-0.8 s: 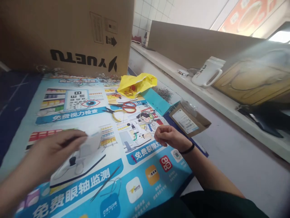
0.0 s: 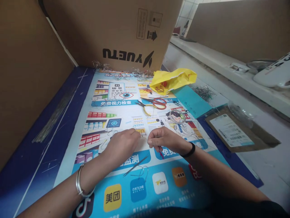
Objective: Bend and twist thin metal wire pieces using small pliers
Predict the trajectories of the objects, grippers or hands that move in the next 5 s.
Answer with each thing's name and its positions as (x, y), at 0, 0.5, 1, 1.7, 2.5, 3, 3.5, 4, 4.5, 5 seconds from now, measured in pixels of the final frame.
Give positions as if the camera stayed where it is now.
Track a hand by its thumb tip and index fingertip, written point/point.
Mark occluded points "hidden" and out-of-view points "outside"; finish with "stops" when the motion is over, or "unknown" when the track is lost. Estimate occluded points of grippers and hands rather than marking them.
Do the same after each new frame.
small white paper piece: (142, 142) (139, 135) (139, 136) (140, 133) (148, 140) stops
thin metal wire strand: (146, 140) (141, 134) (140, 135) (142, 132) (157, 138) (201, 129) (196, 128) (214, 130) (204, 120) (206, 121)
left hand: (137, 138)/(137, 141) (136, 133)/(137, 136) (139, 132)/(138, 135) (140, 131)/(140, 134) (146, 145)/(145, 139) (145, 145)/(144, 142) (144, 144)/(144, 142) stops
right hand: (148, 142)/(150, 145) (142, 135)/(144, 134) (140, 135)/(143, 135) (144, 130)/(146, 132) (163, 140)/(163, 140) (205, 129)/(204, 133) (199, 130)/(200, 133) (217, 133)/(212, 134) (205, 122)/(204, 125) (207, 122)/(204, 125)

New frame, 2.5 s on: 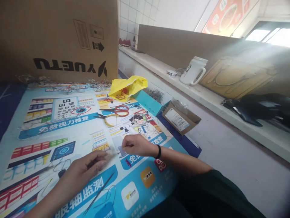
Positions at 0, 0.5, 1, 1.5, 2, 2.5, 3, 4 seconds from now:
thin metal wire strand: (120, 149) (157, 126) (153, 126) (164, 124) (158, 117) (158, 119) (157, 121) (173, 134)
right hand: (126, 149)/(125, 148) (161, 125)/(162, 128) (158, 126)/(160, 128) (169, 125)/(167, 127) (162, 118)/(162, 120) (161, 118)/(161, 121) (159, 120)/(160, 125) (177, 135)/(177, 138)

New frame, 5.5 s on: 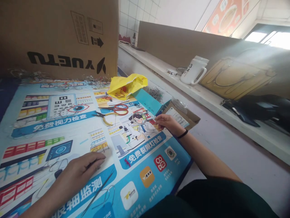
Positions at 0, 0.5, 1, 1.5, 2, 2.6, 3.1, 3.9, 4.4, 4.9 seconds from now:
small white paper piece: (108, 154) (107, 154) (107, 153) (107, 153) (108, 154) (108, 153) (99, 150) (90, 148) (91, 148) (85, 147)
thin metal wire strand: (154, 122) (155, 117) (148, 128) (154, 124) (147, 127) (143, 126) (99, 145) (92, 146) (92, 145) (93, 137)
left hand: (103, 163)/(105, 159) (103, 162)/(104, 159) (103, 161)/(104, 158) (103, 161)/(104, 158) (103, 162)/(105, 160) (102, 162)/(106, 159) (95, 154)/(101, 151) (87, 148)/(88, 152) (89, 148)/(88, 153) (82, 147)/(82, 149)
right hand: (156, 122)/(156, 120) (156, 121)/(154, 119) (151, 130)/(153, 133) (158, 126)/(158, 127) (149, 130)/(152, 132) (146, 127)/(145, 128) (103, 142)/(102, 143) (93, 148)/(95, 147) (92, 145)/(95, 145) (97, 136)/(97, 138)

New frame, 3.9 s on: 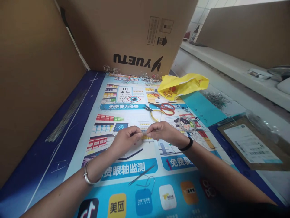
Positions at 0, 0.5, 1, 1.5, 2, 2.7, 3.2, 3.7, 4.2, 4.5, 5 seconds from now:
small white paper piece: (144, 135) (144, 135) (139, 132) (137, 131) (137, 131) (137, 133) (144, 137) (144, 136) (140, 132) (138, 130) (140, 130)
thin metal wire strand: (145, 134) (145, 133) (147, 127) (148, 133) (146, 135) (142, 136) (145, 135) (145, 137) (166, 124) (190, 128) (202, 117)
round spool of wire: (186, 124) (186, 124) (186, 124) (186, 124) (186, 124) (186, 124) (186, 124) (186, 124) (186, 124) (186, 124) (198, 113)
left hand: (142, 134)/(141, 138) (143, 135)/(141, 138) (138, 132)/(136, 133) (135, 133)/(134, 135) (134, 133)/(134, 136) (137, 135)/(136, 136) (143, 139)/(142, 136) (144, 139)/(141, 138) unknown
right hand: (147, 136)/(147, 136) (147, 133)/(147, 135) (151, 127)/(149, 129) (155, 133)/(151, 134) (153, 136)/(149, 139) (149, 139)/(146, 139) (147, 138)/(145, 138) (147, 137)/(145, 138) (172, 125)/(172, 128) (194, 131)/(193, 134) (203, 120)/(199, 121)

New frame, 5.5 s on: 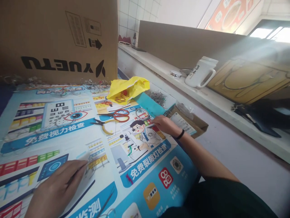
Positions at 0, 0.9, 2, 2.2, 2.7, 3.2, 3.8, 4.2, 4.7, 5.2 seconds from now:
small white paper piece: (85, 159) (86, 159) (85, 160) (86, 160) (87, 159) (87, 159) (86, 168) (89, 168) (88, 168) (86, 169)
thin metal wire strand: (150, 122) (143, 119) (152, 119) (150, 120) (148, 121) (150, 120) (118, 145) (96, 162) (89, 163) (87, 167)
round spool of wire: (142, 114) (141, 114) (142, 123) stops
left hand: (85, 172)/(86, 164) (86, 173)/(88, 164) (86, 173)/(89, 164) (86, 173)/(89, 164) (87, 173)/(90, 164) (86, 173)/(89, 165) (84, 169)/(91, 160) (84, 171)/(92, 167) (81, 171)/(88, 168) (85, 168)/(85, 170)
right hand: (155, 122)/(150, 124) (149, 121)/(148, 123) (155, 120)/(157, 123) (153, 120)/(155, 123) (152, 119)/(153, 121) (152, 118)/(152, 121) (122, 145)/(126, 147) (100, 164)/(102, 167) (94, 161)/(88, 168) (87, 168)/(91, 166)

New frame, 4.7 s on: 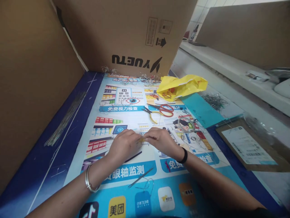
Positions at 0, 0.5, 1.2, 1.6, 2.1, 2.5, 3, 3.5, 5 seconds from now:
small white paper piece: (142, 140) (142, 140) (142, 141) (142, 138) (131, 128) (129, 126) hidden hidden hidden
thin metal wire strand: (144, 137) (143, 139) (142, 139) (143, 137) (147, 132) (144, 136) stops
left hand: (138, 140)/(141, 140) (142, 139)/(140, 141) (142, 137)/(141, 140) (142, 139)/(141, 142) (128, 124)/(128, 125) (123, 121)/(124, 123) (109, 130)/(112, 133) (116, 160)/(114, 147) (151, 194)/(156, 180)
right hand: (147, 138)/(143, 140) (144, 139)/(144, 140) (143, 138)/(145, 140) (144, 138)/(145, 140) (151, 133)/(150, 134) (150, 137)/(149, 139) stops

